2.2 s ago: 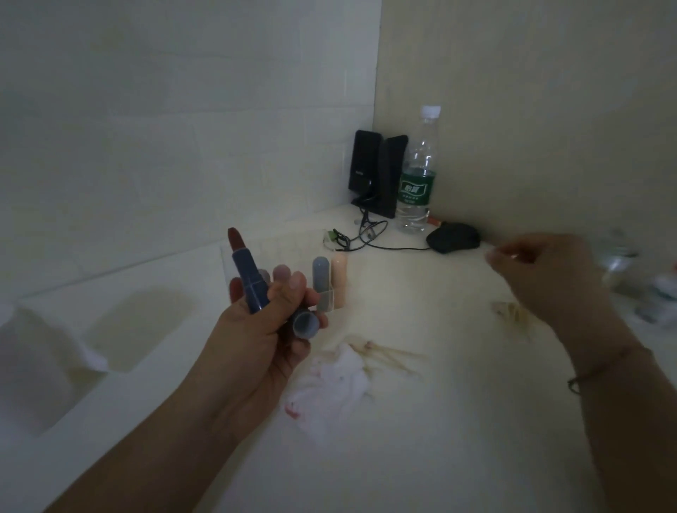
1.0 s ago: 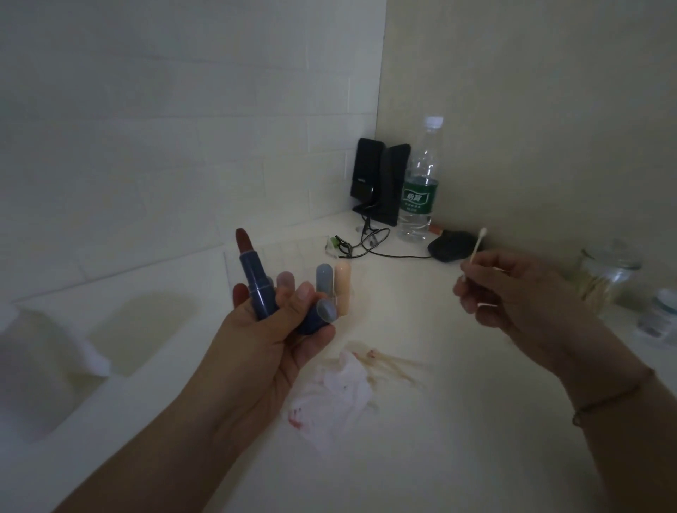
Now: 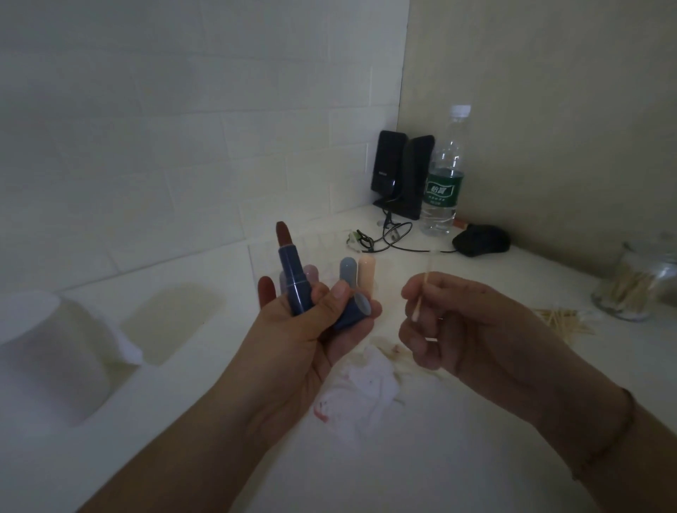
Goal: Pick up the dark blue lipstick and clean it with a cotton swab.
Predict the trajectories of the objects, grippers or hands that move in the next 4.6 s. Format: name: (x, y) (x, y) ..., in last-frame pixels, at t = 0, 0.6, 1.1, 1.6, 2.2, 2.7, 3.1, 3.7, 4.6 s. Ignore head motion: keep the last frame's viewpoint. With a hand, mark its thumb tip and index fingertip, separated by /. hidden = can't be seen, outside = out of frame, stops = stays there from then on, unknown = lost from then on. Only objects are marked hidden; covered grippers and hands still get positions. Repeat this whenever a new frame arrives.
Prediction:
dark blue lipstick: (295, 275) (298, 270) (312, 276) (309, 277) (313, 271) (315, 272) (305, 268) (313, 277) (317, 282)
dark blue lipstick cap: (350, 312) (357, 315) (364, 331) (365, 334) (375, 323) (374, 308) (367, 303) (373, 316) (377, 324)
wooden cotton swab: (424, 288) (399, 313) (417, 333) (417, 326) (416, 315) (445, 295) (433, 329) hidden hidden
left hand: (346, 286)/(348, 288) (351, 297)/(331, 303) (365, 313)/(335, 321) (363, 323)/(332, 319) (372, 316)/(354, 307) (378, 315)/(355, 308) (365, 322)/(343, 302) (386, 344)/(350, 318) (378, 346)/(353, 313)
right hand: (417, 293)/(396, 302) (404, 313)/(396, 305) (388, 337)/(387, 332) (382, 339)/(381, 356) (359, 364)/(379, 315) (406, 321)/(397, 299) (405, 320)/(394, 346) (400, 344)/(423, 365) (393, 336)/(414, 369)

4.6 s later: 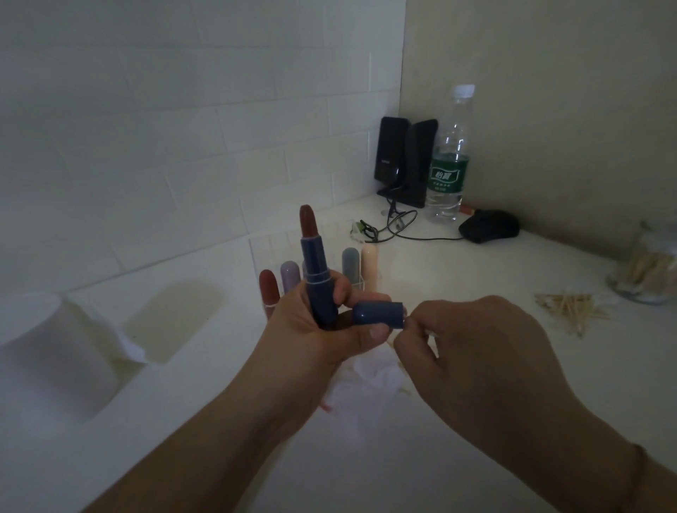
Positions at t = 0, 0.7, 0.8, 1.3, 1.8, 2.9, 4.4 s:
dark blue lipstick: (316, 273) (321, 272) (319, 270) (309, 266) (308, 271) (340, 271) (327, 249)
dark blue lipstick cap: (379, 314) (380, 311) (378, 303) (371, 301) (379, 308) (381, 311) (358, 313)
wooden cotton swab: hidden (399, 304) (433, 312) (440, 315) (435, 320) (405, 297) (391, 325)
left hand: (381, 336)/(354, 304) (371, 319)/(355, 310) (370, 309)/(354, 305) (369, 323)/(344, 296) (388, 340)/(342, 310) (373, 312)/(388, 302) (354, 273)/(373, 313)
right hand: (396, 326)/(419, 359) (403, 306)/(416, 342) (408, 296)/(410, 330) (419, 308)/(427, 330) (405, 324)/(422, 344) (407, 307)/(404, 327) (390, 321)/(391, 346)

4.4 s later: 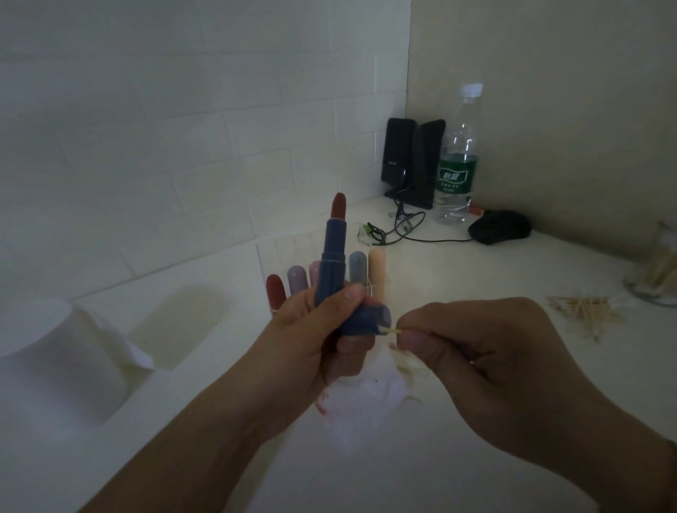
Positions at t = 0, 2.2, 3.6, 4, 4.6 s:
dark blue lipstick: (333, 254) hidden (366, 294) (365, 292) (361, 288)
dark blue lipstick cap: (365, 319) hidden (388, 348) (386, 343) (387, 339)
wooden cotton swab: (399, 331) hidden (410, 349) (404, 352) (408, 340)

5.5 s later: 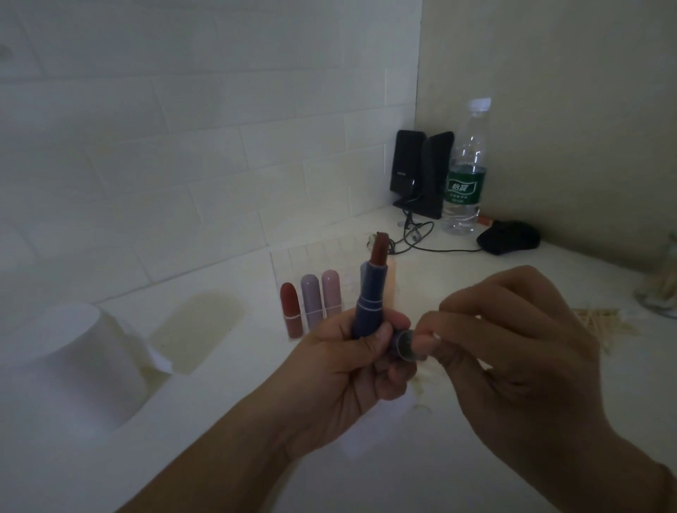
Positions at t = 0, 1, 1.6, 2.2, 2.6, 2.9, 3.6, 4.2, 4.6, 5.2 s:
dark blue lipstick: (371, 294) (361, 289) (338, 275) (368, 286) (384, 300) (385, 301) (393, 300) (380, 307) (378, 311) (383, 306)
dark blue lipstick cap: (403, 345) (396, 337) (377, 319) (502, 285) (465, 317) (470, 319) (479, 315) (477, 314) (473, 317) (488, 322)
wooden cotton swab: (425, 337) (447, 325) hidden hidden hidden hidden hidden hidden hidden hidden
left hand: (396, 333)/(415, 329) (382, 324)/(401, 320) (379, 306)/(391, 299) (406, 322)/(424, 340) (428, 339)/(449, 360) (425, 340)/(457, 359) (399, 301)/(395, 275) (387, 302)/(385, 279) (391, 303)/(403, 298) (380, 299)/(394, 282)
right hand: (420, 318)/(424, 329) (458, 291)/(454, 305) (405, 349)/(393, 338) (473, 283)/(464, 275) (405, 383)/(429, 323) (399, 379)/(432, 327) (394, 347)/(433, 310) (391, 348)/(435, 319) (389, 362)/(425, 327) (391, 348)/(431, 316)

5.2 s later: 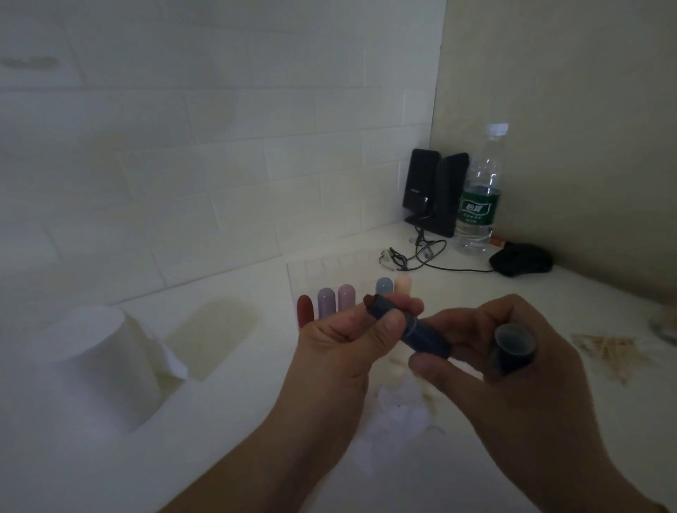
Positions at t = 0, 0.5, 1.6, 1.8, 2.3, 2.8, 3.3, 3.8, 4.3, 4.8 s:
dark blue lipstick: (407, 326) (404, 326) (395, 325) (403, 328) (414, 336) (420, 336) (434, 304) (361, 294) (366, 314) (366, 314)
dark blue lipstick cap: (514, 348) (507, 347) (510, 329) (474, 315) (457, 332) (459, 330) (470, 295) (363, 273) (367, 293) (367, 293)
left hand: (409, 320)/(416, 302) (403, 315)/(407, 299) (425, 344)/(391, 314) (438, 344)/(403, 314) (441, 366)/(433, 324) (414, 355)/(416, 322) (414, 335)/(396, 275) (339, 306)/(319, 256) (357, 298)/(353, 292) (346, 301)/(344, 275)
right hand: (413, 368)/(455, 339) (412, 359)/(449, 336) (494, 312)/(483, 332) (462, 319)/(451, 307) (439, 356)/(440, 306) (430, 361)/(444, 320) (442, 312)/(474, 264) (357, 293)/(354, 258) (494, 273)/(483, 269) (439, 301)/(441, 268)

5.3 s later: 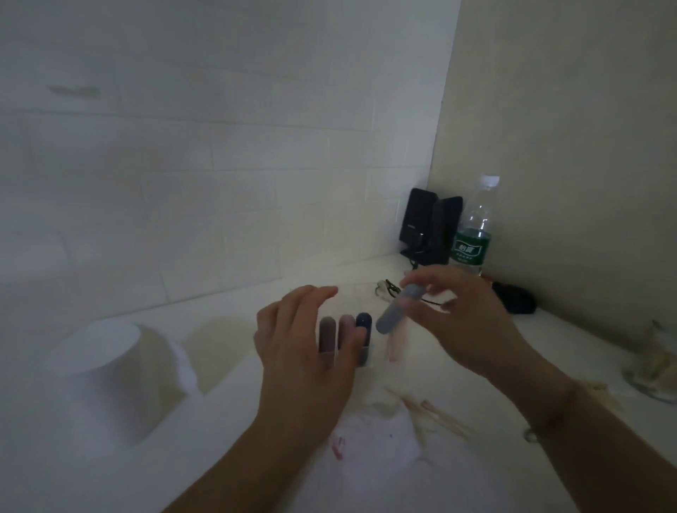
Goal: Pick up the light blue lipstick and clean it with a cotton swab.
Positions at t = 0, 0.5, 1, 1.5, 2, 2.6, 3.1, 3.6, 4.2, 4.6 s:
light blue lipstick: (394, 314) (389, 365) (357, 336) (358, 327) (374, 327) (381, 332) (371, 336) (371, 341) (374, 338) (381, 339)
light blue lipstick cap: (411, 294) (415, 354) (451, 339) (434, 374) (434, 374) (434, 374) hidden hidden hidden hidden
left hand: (359, 324)/(336, 294) (400, 367)/(415, 360) (363, 333)/(367, 319) (350, 317)/(383, 317) (376, 322)/(391, 305) (366, 332)/(380, 323) (367, 324)/(375, 321) (362, 328)/(381, 327) (371, 329)/(386, 324) (367, 335)/(388, 329)
right hand: (400, 297)/(400, 289) (390, 355)/(402, 359) (434, 341)/(443, 320) (432, 337)/(441, 320) (370, 384)/(379, 344) (392, 359)/(396, 328) (377, 362)/(374, 353) (389, 349)/(371, 383) (383, 351)/(374, 377) (399, 325)/(382, 399)

